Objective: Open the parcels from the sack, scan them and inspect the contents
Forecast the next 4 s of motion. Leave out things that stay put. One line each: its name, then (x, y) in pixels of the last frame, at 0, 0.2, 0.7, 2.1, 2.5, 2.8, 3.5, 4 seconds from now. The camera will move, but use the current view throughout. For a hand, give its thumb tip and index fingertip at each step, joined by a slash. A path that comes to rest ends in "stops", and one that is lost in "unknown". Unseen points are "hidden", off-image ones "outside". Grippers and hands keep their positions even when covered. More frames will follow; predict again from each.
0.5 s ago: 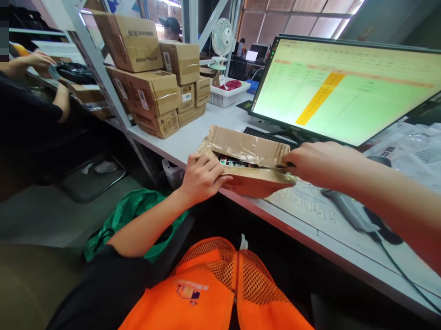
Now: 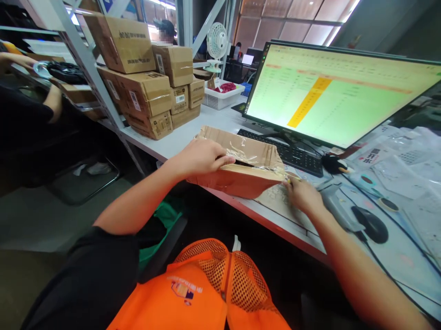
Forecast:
black and yellow utility knife: (288, 182) (286, 185) (305, 201) stops
left hand: (232, 161)/(218, 166) (237, 159)/(224, 163) (238, 161)/(230, 147) (261, 174)/(261, 156) (268, 191)/(261, 195) (251, 190)/(261, 187) (204, 164)/(206, 172) (211, 179)/(206, 173)
right hand: (284, 181)/(286, 177) (282, 184)/(286, 180) (261, 147)/(251, 146) (260, 156)/(253, 146) (257, 161)/(255, 142) (258, 166)/(255, 142) (277, 119)/(282, 135) (269, 130)/(274, 132)

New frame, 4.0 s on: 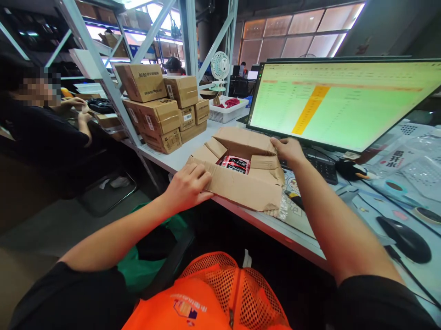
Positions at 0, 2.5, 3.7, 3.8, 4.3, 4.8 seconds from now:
taped brown cardboard box: (240, 172) (237, 178) (236, 174) (235, 168) (233, 169) (229, 164)
red, green and black plastic packet: (236, 165) (236, 165) (354, 120) (371, 113) (363, 194) (434, 255)
left hand: (212, 186)/(208, 181) (201, 194)/(192, 178) (202, 187)/(198, 169) (203, 192)/(201, 168) (197, 168)/(198, 163) (192, 150)/(187, 156)
right hand: (269, 138)/(275, 140) (257, 173)/(257, 174) unknown

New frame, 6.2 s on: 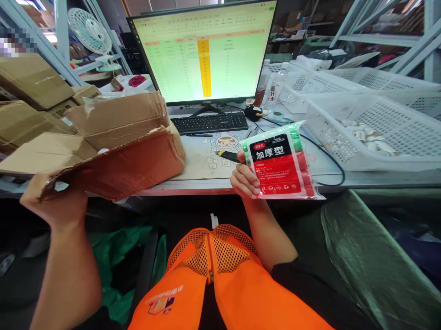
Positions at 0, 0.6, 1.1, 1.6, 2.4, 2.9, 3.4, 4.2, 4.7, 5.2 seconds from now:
taped brown cardboard box: (121, 151) (107, 146) stops
red, green and black plastic packet: (278, 164) (237, 157) (200, 173) (201, 176) (201, 172) (202, 179) (201, 189) (183, 177) (187, 170) (186, 171)
left hand: (93, 167)/(76, 176) (113, 205)/(91, 200) (200, 187)/(199, 177) (199, 190)/(201, 186) (195, 189)/(198, 185) (188, 188)/(190, 185) (191, 192)/(192, 186) (176, 156)/(178, 161) (173, 153)/(184, 157) (174, 155)/(184, 158)
right hand: (246, 162)/(234, 157) (238, 146)/(227, 157) (215, 165)/(211, 160) (217, 160)/(216, 161) (221, 158)/(218, 157) (218, 166)/(218, 163) (211, 172)/(210, 168) (195, 185)/(193, 176) (198, 182)/(198, 170) (198, 182)/(198, 170)

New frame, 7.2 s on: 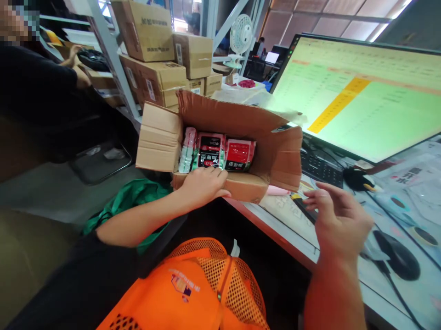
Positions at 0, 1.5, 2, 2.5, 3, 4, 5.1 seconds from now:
taped brown cardboard box: (224, 151) (227, 157) (224, 159) (230, 162) (226, 154) stops
red, green and black plastic packet: (239, 154) (239, 154) (234, 153) (245, 180) (256, 194) (255, 199) (317, 199)
right hand: (318, 188)/(315, 182) (324, 197)/(340, 181) (236, 156)/(239, 141) (251, 193)/(252, 178) (268, 211)/(258, 201) (265, 218)/(253, 207) (321, 213)/(331, 203)

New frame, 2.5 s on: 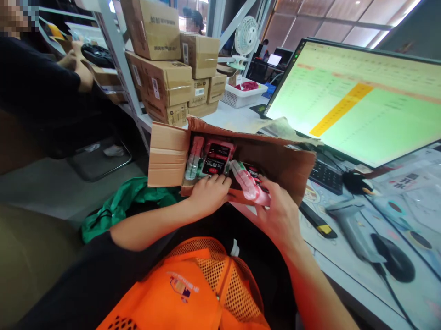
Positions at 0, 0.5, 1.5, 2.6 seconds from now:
taped brown cardboard box: (233, 163) (230, 156) stops
red, green and black plastic packet: (249, 182) (260, 196) (259, 200) (320, 202)
right hand: (255, 194)/(256, 179) (271, 212)/(263, 203) (268, 219)/(257, 208) (325, 216)/(334, 206)

